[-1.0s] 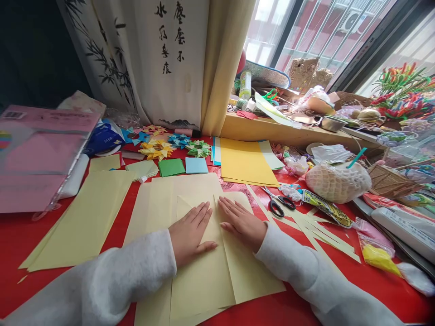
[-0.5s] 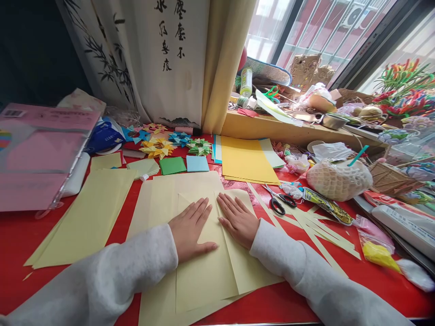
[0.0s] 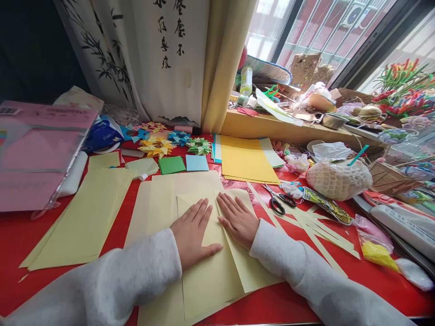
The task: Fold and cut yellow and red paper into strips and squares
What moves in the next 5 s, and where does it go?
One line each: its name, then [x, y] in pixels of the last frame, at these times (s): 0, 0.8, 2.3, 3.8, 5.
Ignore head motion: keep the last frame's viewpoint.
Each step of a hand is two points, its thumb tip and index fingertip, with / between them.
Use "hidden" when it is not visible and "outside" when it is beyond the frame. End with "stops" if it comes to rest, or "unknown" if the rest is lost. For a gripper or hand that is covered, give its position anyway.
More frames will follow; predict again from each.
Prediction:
creased pale yellow paper: [226, 248] [222, 238] [220, 246] [220, 227] hidden
left hand: [221, 245]/[213, 207] [215, 236]/[213, 203] [217, 250]/[215, 211] [217, 238]/[213, 204] unknown

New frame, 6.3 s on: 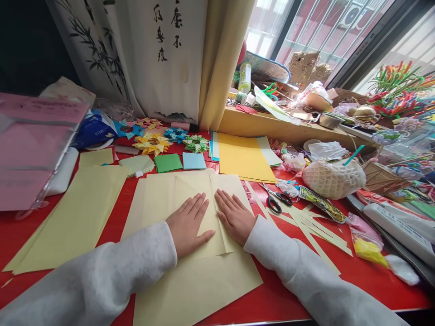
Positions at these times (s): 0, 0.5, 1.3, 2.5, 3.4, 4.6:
left hand: [213, 231]/[211, 201] [215, 231]/[210, 201] [215, 228]/[211, 202] [215, 233]/[215, 207] [217, 236]/[215, 207] [217, 245]/[216, 211]

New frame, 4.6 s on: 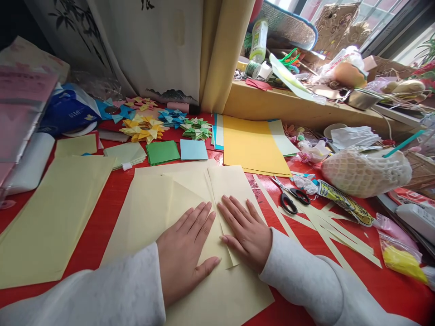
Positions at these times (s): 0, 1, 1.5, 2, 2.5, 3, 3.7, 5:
creased pale yellow paper: [217, 226] [215, 228] [215, 228] [216, 232] [218, 235] [219, 236] [220, 238] [200, 242]
right hand: [223, 237]/[220, 205] [220, 256]/[218, 210] [221, 252]/[220, 208] [227, 244]/[228, 208] unknown

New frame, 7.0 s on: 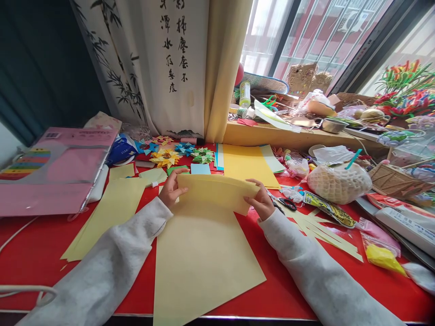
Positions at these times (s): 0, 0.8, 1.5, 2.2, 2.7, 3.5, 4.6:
creased pale yellow paper: [215, 193] [216, 194] [216, 193] [216, 190] [215, 192] [214, 234] [211, 193]
left hand: [189, 187]/[188, 171] [189, 187]/[189, 176] [192, 185]/[189, 180] [191, 188]/[191, 181] [190, 188]/[192, 181] [192, 197]/[198, 188] [208, 199]/[207, 198]
right hand: [245, 197]/[248, 182] [248, 192]/[250, 188] [247, 193]/[248, 190] [248, 191]/[247, 185] [248, 191]/[245, 184] [227, 236]/[229, 239] unknown

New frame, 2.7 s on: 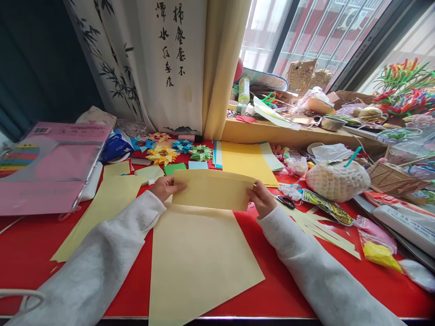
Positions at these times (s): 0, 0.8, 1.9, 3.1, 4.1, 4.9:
creased pale yellow paper: [213, 190] [212, 234] [209, 191] [206, 180] [197, 172] [199, 174]
black-handled scissors: [283, 200] [283, 200] hidden [240, 194] [247, 197] [247, 199]
left hand: [187, 186]/[189, 179] [189, 196]/[196, 186] [205, 197]/[205, 196] [201, 190]/[201, 189] [197, 185]/[196, 183] [200, 186]/[198, 182]
right hand: [247, 189]/[244, 182] [226, 235]/[227, 239] unknown

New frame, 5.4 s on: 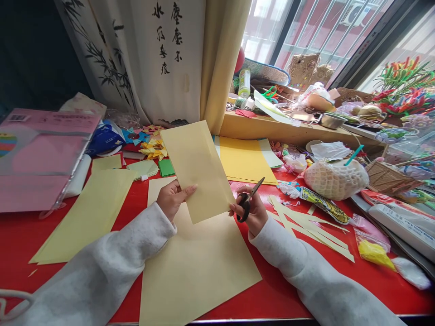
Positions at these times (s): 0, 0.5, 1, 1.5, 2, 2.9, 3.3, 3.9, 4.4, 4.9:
creased pale yellow paper: [197, 171] [197, 171] [198, 172] [220, 205] [218, 208] [213, 214] [214, 215] [213, 213] [213, 214] [215, 217]
black-handled scissors: [247, 199] [248, 202] [248, 200] [260, 190] [258, 192] [252, 194] stops
left hand: [199, 184]/[196, 179] [198, 185]/[196, 179] [198, 185]/[196, 179] [212, 210]/[215, 203] [210, 202]/[210, 188] [205, 197]/[198, 173] [205, 198]/[198, 174] [204, 195]/[205, 185] [204, 195]/[205, 188] [206, 197]/[207, 190]
right hand: [232, 205]/[239, 194] [233, 205]/[241, 180] [234, 205]/[237, 184] [244, 191]/[248, 183] [242, 194]/[245, 188] [238, 197]/[242, 177] [237, 198]/[241, 177] [236, 198]/[239, 185] stops

